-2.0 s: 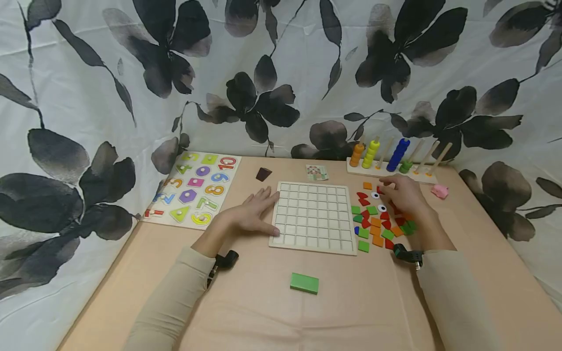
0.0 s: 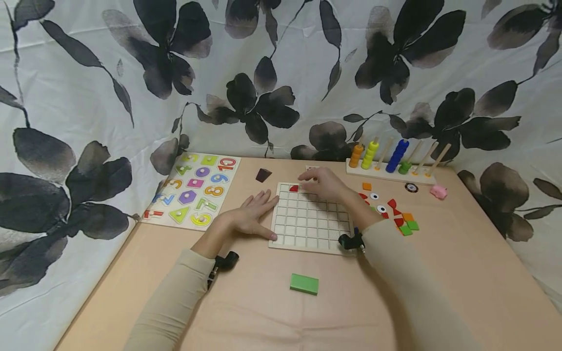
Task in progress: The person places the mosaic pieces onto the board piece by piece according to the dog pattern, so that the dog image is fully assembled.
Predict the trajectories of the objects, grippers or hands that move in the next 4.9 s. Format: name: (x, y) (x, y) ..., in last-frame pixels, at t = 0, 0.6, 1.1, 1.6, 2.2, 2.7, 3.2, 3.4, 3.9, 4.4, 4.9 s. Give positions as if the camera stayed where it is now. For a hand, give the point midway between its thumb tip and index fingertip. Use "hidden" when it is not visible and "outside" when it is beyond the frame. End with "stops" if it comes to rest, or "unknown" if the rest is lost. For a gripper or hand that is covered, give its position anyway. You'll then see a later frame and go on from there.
orange square tile: (366, 186) (366, 186) (361, 184) (319, 182) (302, 189) stops
red quarter-circle tile: (362, 196) (362, 196) (362, 196) (362, 196) (362, 196) (362, 196) (362, 196) (362, 196) (359, 196) (352, 188) (319, 184)
right hand: (300, 182) (365, 180) (360, 182) (318, 182) (299, 191) (301, 192) (333, 181) (355, 181) (359, 195) (351, 188) (318, 181)

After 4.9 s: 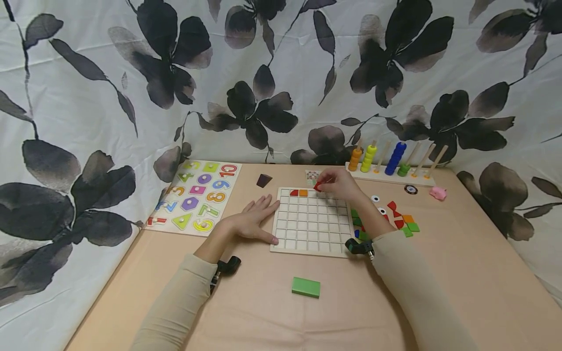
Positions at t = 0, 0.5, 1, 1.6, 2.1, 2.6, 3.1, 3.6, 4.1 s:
red quarter-circle tile: (392, 206) (392, 206) (392, 206) (392, 206) (392, 206) (390, 205) (362, 187) (309, 180) (284, 195)
right hand: (317, 184) (309, 190) (310, 191) (358, 181) (389, 193) (388, 202) (362, 183) (307, 180) (281, 194)

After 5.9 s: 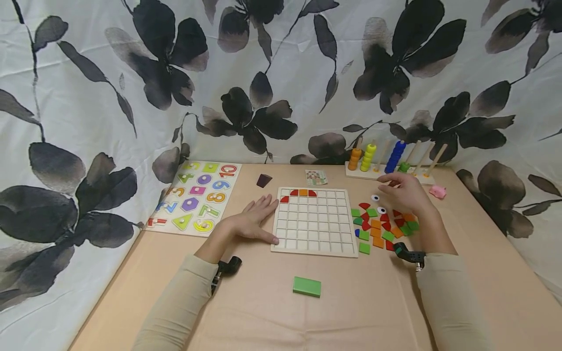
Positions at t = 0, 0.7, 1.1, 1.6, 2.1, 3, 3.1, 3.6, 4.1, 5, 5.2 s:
round white eye tile: (375, 198) (376, 198) (357, 184) (309, 189) (294, 199) stops
red triangle tile: (396, 214) (396, 214) (396, 214) (396, 214) (396, 214) (396, 214) (396, 214) (396, 214) (393, 212) (305, 198) (303, 200)
right hand: (377, 185) (374, 197) (357, 182) (307, 186) (291, 196) (315, 189) (331, 188) (393, 205) (391, 208) (304, 198) (302, 201)

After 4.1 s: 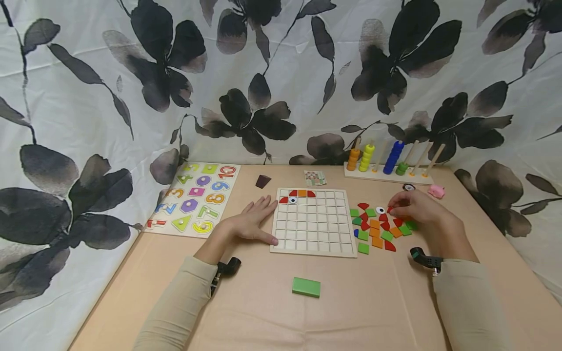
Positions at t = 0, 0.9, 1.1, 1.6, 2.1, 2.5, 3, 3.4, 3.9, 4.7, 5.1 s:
red triangle tile: (392, 213) (304, 199) stops
round white eye tile: (380, 210) (380, 210) (380, 210) (380, 210) (380, 210) (380, 210) (380, 210) (380, 210) (380, 210) (315, 194) (310, 201)
right hand: (389, 209) (303, 200) (301, 202) (300, 203) (337, 187) (363, 199) (360, 206) (362, 205) (376, 208) (314, 193) (308, 199)

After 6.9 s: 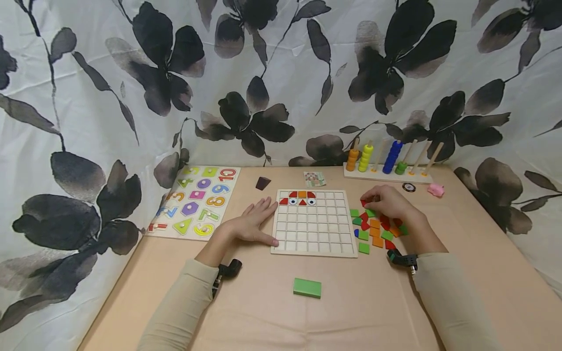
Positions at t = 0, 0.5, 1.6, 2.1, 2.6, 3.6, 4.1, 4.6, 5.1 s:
red quarter-circle tile: (364, 203) (346, 191) (319, 202) stops
green square tile: (355, 213) (355, 213) (355, 213) (355, 213) (353, 210) (282, 208) stops
right hand: (363, 203) (344, 193) (321, 200) (351, 209) (351, 210) (279, 205) (285, 205) (349, 194) (361, 217)

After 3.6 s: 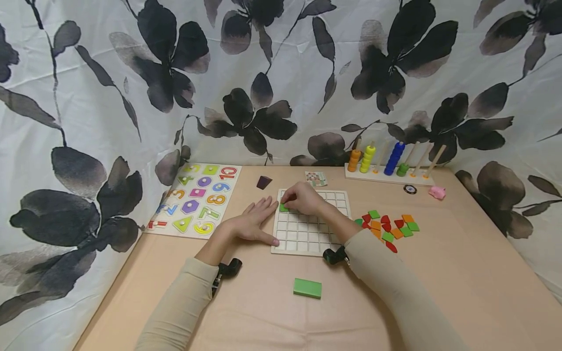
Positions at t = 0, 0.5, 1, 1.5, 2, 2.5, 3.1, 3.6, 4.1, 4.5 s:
red quarter-circle tile: (366, 218) (366, 218) (366, 218) (365, 217) (357, 201) (319, 195) (292, 208) stops
right hand: (281, 205) (287, 204) (352, 195) (363, 218) (355, 201) (317, 194) (292, 207) (292, 208) (338, 195) (374, 200)

